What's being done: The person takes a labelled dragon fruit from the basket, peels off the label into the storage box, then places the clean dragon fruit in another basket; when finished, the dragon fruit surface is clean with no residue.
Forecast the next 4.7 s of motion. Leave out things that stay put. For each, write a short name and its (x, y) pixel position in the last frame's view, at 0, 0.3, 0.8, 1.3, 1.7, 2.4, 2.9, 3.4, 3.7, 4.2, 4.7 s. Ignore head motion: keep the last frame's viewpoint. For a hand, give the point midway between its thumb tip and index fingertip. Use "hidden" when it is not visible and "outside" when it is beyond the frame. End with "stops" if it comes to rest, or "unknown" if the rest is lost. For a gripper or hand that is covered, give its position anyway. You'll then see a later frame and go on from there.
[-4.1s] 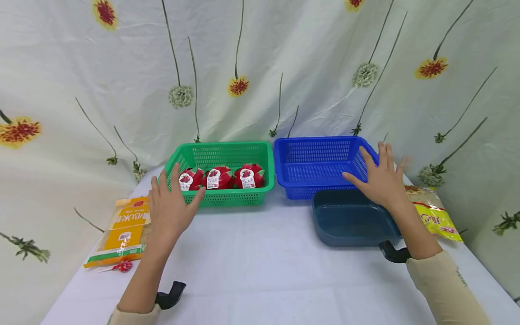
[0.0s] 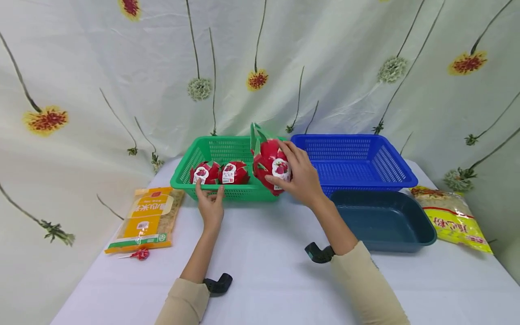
red dragon fruit: (271, 164) (286, 213) (272, 238) (271, 233) (270, 234) (271, 232) (274, 232) (270, 226) (271, 225) (272, 226) (269, 221)
white fruit label sticker: (280, 171) (299, 219) (281, 238) (277, 235) (280, 237) (284, 232) (284, 232) (280, 226) (280, 225) (282, 225) (284, 223)
left hand: (200, 181) (201, 181) (201, 181) (201, 181) (201, 182) (210, 183) (265, 231) (261, 227) (261, 226) (262, 228) (259, 222)
right hand: (263, 160) (274, 211) (258, 238) (256, 228) (268, 227) (275, 227) (275, 226) (285, 215) (282, 217) (282, 217) (291, 216)

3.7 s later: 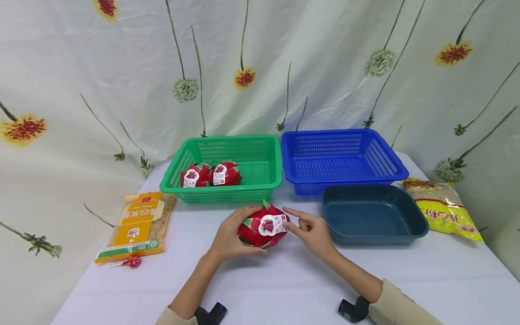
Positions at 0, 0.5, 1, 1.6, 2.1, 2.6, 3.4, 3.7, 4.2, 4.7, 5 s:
white fruit label sticker: (272, 225) (274, 226) (275, 223) (364, 215) (358, 217) (357, 221) (352, 219) stops
right hand: (274, 217) (274, 217) (282, 216) (357, 201) (348, 208) (345, 210) (341, 213) (340, 217) (348, 201) (382, 157) (378, 166)

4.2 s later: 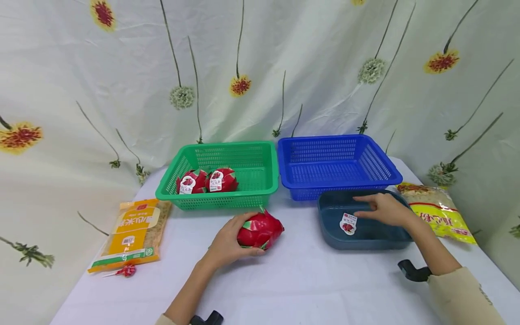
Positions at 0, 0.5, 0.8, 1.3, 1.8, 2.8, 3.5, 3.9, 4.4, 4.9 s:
red dragon fruit: (259, 231) (259, 232) (260, 233) (288, 171) (326, 129) (330, 169) (349, 168) (359, 167) (354, 168) (354, 168)
left hand: (250, 230) (244, 234) (245, 235) (270, 174) (311, 128) (320, 166) (336, 168) (347, 165) (327, 157) (199, 162)
right hand: (344, 205) (376, 162) (373, 170) stops

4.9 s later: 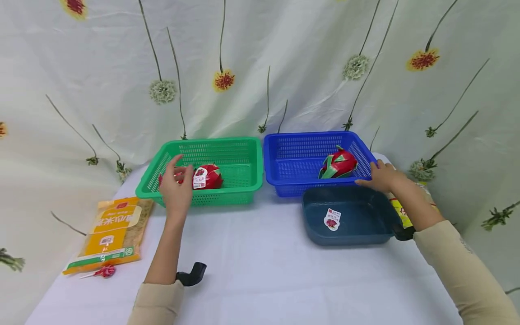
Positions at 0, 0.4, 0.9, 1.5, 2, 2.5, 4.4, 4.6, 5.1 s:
red dragon fruit: (207, 177) (207, 177) (207, 177) (204, 176) (209, 165) (236, 186) (244, 226) (242, 229) (243, 234)
white fruit label sticker: (200, 178) (200, 178) (200, 178) (200, 177) (206, 162) (239, 192) (256, 224) (254, 228) (252, 231)
left hand: (180, 160) (145, 184) (155, 188) stops

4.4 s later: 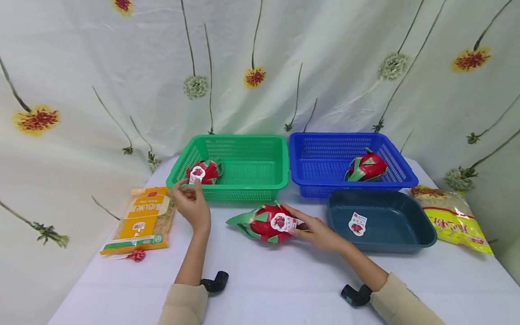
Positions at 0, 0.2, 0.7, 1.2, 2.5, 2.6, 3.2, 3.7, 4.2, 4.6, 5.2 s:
white fruit label sticker: (284, 223) (281, 226) (279, 230) (278, 227) (287, 226) (311, 218) (383, 224) (374, 224) stops
right hand: (276, 219) (274, 222) (271, 225) (275, 217) (296, 215) (316, 206) (372, 212) (358, 216) (359, 217) (363, 216) (363, 221)

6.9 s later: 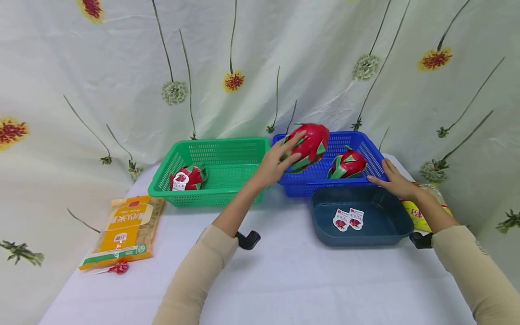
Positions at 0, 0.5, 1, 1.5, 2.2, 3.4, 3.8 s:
red dragon fruit: (306, 146) (323, 149) (317, 165) (317, 166) (320, 161) stops
left hand: (291, 145) (312, 143) (311, 159) (307, 164) (311, 158) (159, 186) (161, 189)

